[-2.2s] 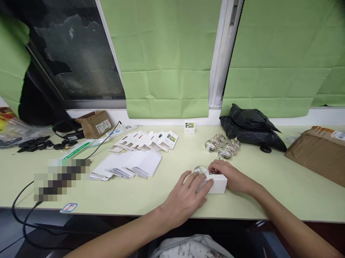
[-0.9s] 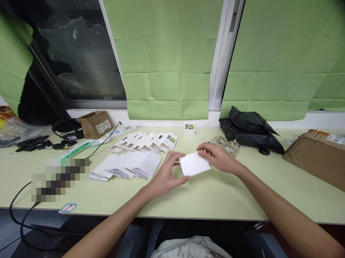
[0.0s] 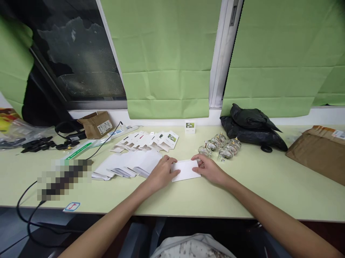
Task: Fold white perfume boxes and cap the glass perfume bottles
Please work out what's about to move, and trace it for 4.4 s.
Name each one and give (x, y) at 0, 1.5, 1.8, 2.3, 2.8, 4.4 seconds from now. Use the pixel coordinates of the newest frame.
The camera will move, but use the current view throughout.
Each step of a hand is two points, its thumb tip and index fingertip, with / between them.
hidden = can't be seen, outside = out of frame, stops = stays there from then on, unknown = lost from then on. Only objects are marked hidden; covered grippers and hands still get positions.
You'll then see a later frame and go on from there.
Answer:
plain white inner box: (185, 170) (181, 176) (173, 180) (151, 165) (148, 167) (149, 161)
left hand: (178, 170)/(178, 162) (183, 169)/(182, 163) (178, 167)/(176, 165) (156, 159)/(154, 148) (157, 162)/(162, 159) (195, 128)/(189, 125)
right hand: (193, 168)/(192, 161) (196, 162)/(192, 152) (194, 165)/(190, 157) (191, 173)/(187, 165) (190, 173)/(187, 168) (214, 187)/(209, 185)

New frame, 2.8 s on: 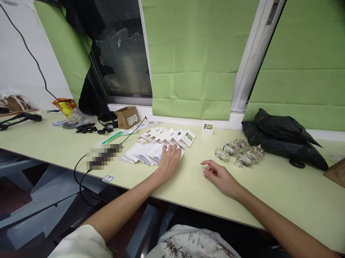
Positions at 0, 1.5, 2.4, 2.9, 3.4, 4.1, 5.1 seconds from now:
white perfume box with green picture: (208, 129) (209, 131) (206, 156) (205, 153) (205, 154) (201, 148) (205, 152)
left hand: (174, 156)/(179, 153) (213, 129)/(207, 125) (210, 165)/(204, 156) (210, 167)/(205, 147) (208, 166)/(206, 147) (206, 158)/(199, 141) (204, 163)/(205, 145)
right hand: (205, 170)/(202, 166) (228, 189)/(222, 186) (211, 150)/(211, 151) (212, 152)/(211, 147) (214, 153)/(211, 144) (218, 154)/(213, 155) (216, 152)/(215, 155)

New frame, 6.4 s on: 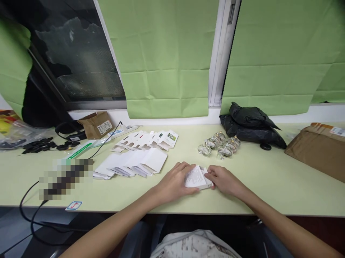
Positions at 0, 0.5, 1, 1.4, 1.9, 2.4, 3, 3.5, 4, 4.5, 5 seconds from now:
white perfume box with green picture: (195, 178) (198, 181) (199, 184) (187, 182) (182, 145) (182, 141) (185, 143) (183, 142) (184, 144) (183, 143) (182, 139)
plain white inner box: (208, 178) (210, 181) (212, 181) (216, 177) stops
left hand: (199, 192)/(200, 168) (200, 197)/(201, 169) (198, 202)/(203, 169) (188, 199)/(188, 176) (185, 144)/(186, 143) (180, 136)/(185, 138) (182, 139)/(187, 140) (181, 139)/(186, 139) (182, 140)/(185, 140) (181, 140)/(183, 139) (182, 142)/(182, 136)
right hand: (206, 175)/(210, 180) (208, 177)/(212, 181) (211, 177)/(216, 181) (228, 173)/(233, 178) (226, 158)/(228, 163) (194, 149)/(194, 145) (198, 149)/(198, 143) (200, 149)/(200, 150) (198, 151)/(197, 149) (195, 152)/(193, 148) (196, 152)/(191, 143)

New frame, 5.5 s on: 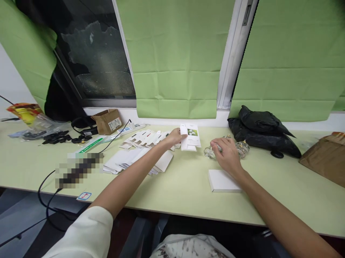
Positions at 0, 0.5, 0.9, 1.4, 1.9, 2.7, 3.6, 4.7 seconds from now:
white perfume box with green picture: (190, 137) (182, 140) (183, 139) (180, 138) stops
plain white inner box: (224, 181) (224, 181) (224, 181) (224, 181) (215, 176) (199, 187) (190, 142) (189, 147)
round glass perfume bottle: hidden hidden hidden hidden hidden (209, 175) (218, 175) (218, 175)
silver bottle cap: hidden hidden hidden hidden hidden (222, 176) (233, 177) (233, 177)
left hand: (187, 136)/(187, 133) (181, 140)/(180, 132) (191, 146)/(192, 144) (198, 148)/(198, 150) (212, 190)/(213, 163) (192, 197)/(199, 174) (184, 141)/(196, 143) (190, 150)/(188, 148)
right hand: (213, 144)/(211, 145) (210, 147)/(209, 151) (210, 147)/(208, 152) (235, 168)/(235, 171) (231, 179)/(223, 176) (225, 177)/(223, 176) (204, 146)/(199, 140) (200, 153)/(202, 151)

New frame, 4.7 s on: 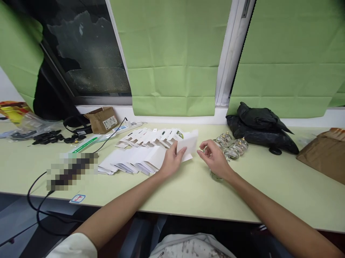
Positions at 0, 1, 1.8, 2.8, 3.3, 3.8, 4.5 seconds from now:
plain white inner box: (187, 145) (199, 151) (188, 161) (166, 163) stops
round glass perfume bottle: (216, 176) (216, 176) (216, 176) (216, 176) (216, 176) (214, 169) (208, 170)
silver bottle cap: (232, 176) (232, 176) (232, 176) (232, 176) (230, 175) (227, 167) (214, 163)
left hand: (188, 148)/(186, 146) (193, 154)/(192, 152) (189, 164)/(185, 151) (160, 166)/(167, 156) (183, 168)/(189, 159) (216, 172)/(212, 157) (216, 176)/(214, 169)
right hand: (199, 152)/(200, 149) (205, 145)/(200, 144) (197, 153)/(200, 147) (193, 161)/(190, 155) (232, 174)/(233, 168) (233, 167)/(231, 167) (213, 166)/(212, 162)

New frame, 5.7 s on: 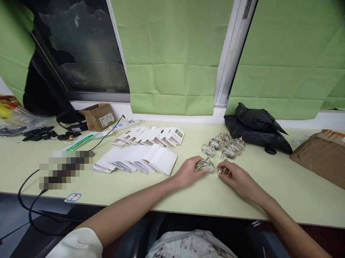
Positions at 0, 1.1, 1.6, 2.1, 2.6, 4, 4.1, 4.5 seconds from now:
round glass perfume bottle: (205, 167) (205, 166) (203, 162) (200, 159) (197, 156) (211, 160) (216, 158) (224, 159)
left hand: (210, 171)/(208, 166) (210, 170)/(207, 159) (205, 159)/(205, 154) (203, 156)/(203, 151) (200, 155)/(197, 149) (207, 160)/(206, 150) (205, 157)/(203, 149) (203, 157)/(203, 154)
right hand: (221, 173)/(220, 170) (208, 160)/(210, 164) (212, 153)/(209, 155) (233, 140)/(232, 143) (215, 165)/(214, 165) (214, 151)/(216, 153) (219, 149)/(220, 152) (225, 151)/(228, 154)

